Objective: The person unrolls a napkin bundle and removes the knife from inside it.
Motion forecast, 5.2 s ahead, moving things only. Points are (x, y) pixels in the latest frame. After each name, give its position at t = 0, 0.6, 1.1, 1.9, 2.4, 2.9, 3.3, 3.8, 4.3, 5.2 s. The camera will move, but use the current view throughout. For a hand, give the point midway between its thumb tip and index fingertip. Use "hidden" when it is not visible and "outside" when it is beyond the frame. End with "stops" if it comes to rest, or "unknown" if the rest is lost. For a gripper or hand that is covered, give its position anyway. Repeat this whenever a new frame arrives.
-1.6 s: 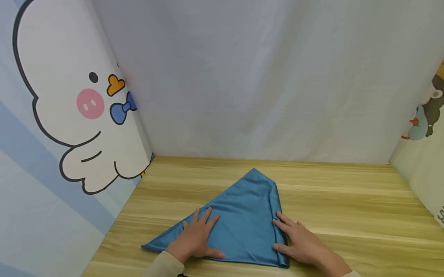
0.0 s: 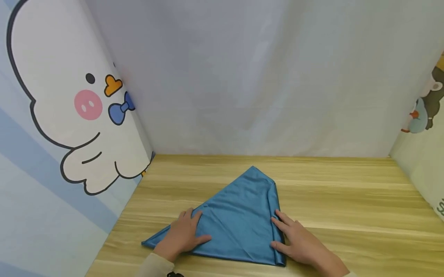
left hand: (206, 218) (213, 230) (210, 232) unknown
right hand: (264, 225) (253, 231) (256, 230) (268, 229) (276, 231) (275, 230) (276, 230) (275, 230) (269, 237) (276, 236)

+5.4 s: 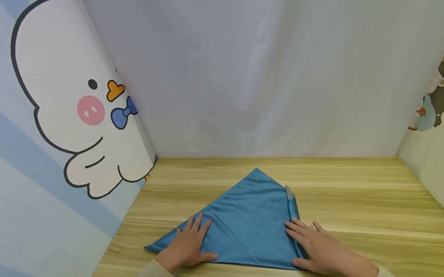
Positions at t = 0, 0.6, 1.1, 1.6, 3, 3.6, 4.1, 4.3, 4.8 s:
silver table knife: (289, 193) (290, 192) (293, 194) (297, 199) (297, 200) (297, 200) (299, 200) (303, 199) (304, 200)
right hand: (280, 238) (284, 238) (289, 239) (295, 241) (291, 226) (293, 227) (296, 226) (298, 225) (301, 225)

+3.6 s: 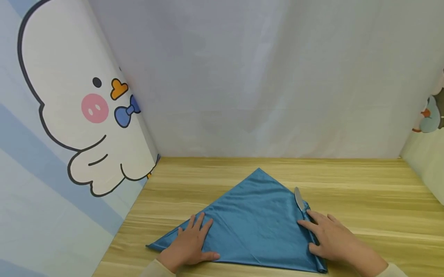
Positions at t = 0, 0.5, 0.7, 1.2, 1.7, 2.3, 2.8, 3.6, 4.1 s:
silver table knife: (300, 201) (302, 201) (305, 200) (307, 200) (311, 202) (313, 203) stops
right hand: (295, 228) (298, 226) (300, 226) (303, 225) (306, 225) (309, 225) (305, 228) stops

